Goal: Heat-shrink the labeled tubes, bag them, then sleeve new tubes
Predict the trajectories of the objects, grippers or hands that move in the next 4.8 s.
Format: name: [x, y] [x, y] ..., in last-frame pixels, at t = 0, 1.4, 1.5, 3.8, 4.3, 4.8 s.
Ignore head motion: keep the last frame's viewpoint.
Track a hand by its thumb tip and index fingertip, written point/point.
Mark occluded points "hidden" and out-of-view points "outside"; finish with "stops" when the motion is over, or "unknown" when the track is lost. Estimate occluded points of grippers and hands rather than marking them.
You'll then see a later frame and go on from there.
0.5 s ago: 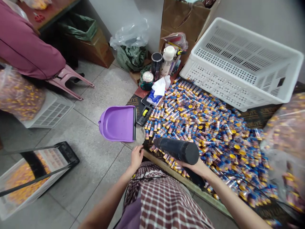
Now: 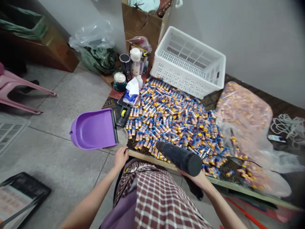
black heat gun: [181, 158] outside outside [271, 213] outside outside
left hand: [127, 151]/[129, 148] [188, 145]/[187, 136] [189, 144]/[187, 135] [185, 179]/[183, 173] [195, 181]/[192, 175] [244, 189]/[239, 184]
right hand: [179, 171]/[180, 169] outside outside [273, 226]/[267, 221] unknown

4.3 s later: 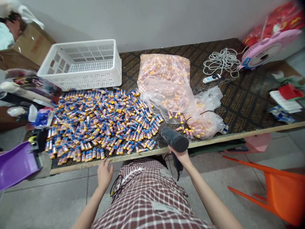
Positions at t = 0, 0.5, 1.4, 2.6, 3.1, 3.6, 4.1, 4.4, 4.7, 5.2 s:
black heat gun: [190, 154] [220, 150] [173, 133] [143, 135] [152, 111] [142, 111] [132, 111] [124, 114] [126, 101] [129, 94]
left hand: [113, 164]/[113, 160] [175, 145]/[173, 142] [146, 133]/[138, 127] [122, 144]/[118, 137] [132, 122]/[133, 112] [124, 117]/[127, 114] [102, 113]/[105, 110] [92, 115]/[93, 112] [85, 116]/[86, 114] [114, 108]/[111, 105]

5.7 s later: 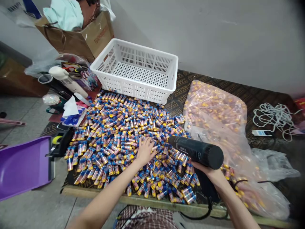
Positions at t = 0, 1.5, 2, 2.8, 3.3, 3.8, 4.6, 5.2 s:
black heat gun: [198, 151] [133, 107] [135, 117] [153, 124] [139, 134] [131, 99] [129, 90] [135, 95]
left hand: [155, 151]/[154, 143] [104, 159]/[94, 156] unknown
right hand: [191, 161]/[191, 162] [132, 117]/[134, 117] [134, 129]/[138, 131] [151, 136]/[155, 136] [139, 147]/[142, 148] [130, 109]/[133, 111] [127, 100]/[130, 102] [134, 105]/[137, 108]

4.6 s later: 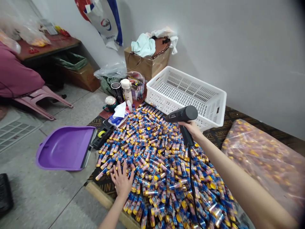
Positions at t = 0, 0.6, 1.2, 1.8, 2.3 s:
black heat gun: [183, 115] [192, 123] [257, 156] [181, 119] [175, 116]
left hand: [132, 170]/[125, 161] [132, 163]/[124, 154] [162, 128]/[156, 119] [164, 153]/[165, 142] [138, 178]/[136, 166]
right hand: [179, 123]/[179, 125] [188, 131]/[188, 135] [245, 163]/[243, 162] [178, 127]/[178, 130] [172, 125]/[172, 127]

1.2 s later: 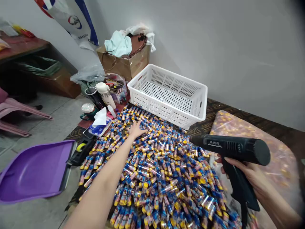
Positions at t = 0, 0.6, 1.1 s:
black heat gun: [234, 149] [162, 121] [155, 118]
left hand: [148, 130]/[141, 121] [151, 157]/[151, 145] [127, 189]/[123, 176]
right hand: [223, 158]/[223, 156] [159, 130]/[161, 132] [153, 128]/[154, 129]

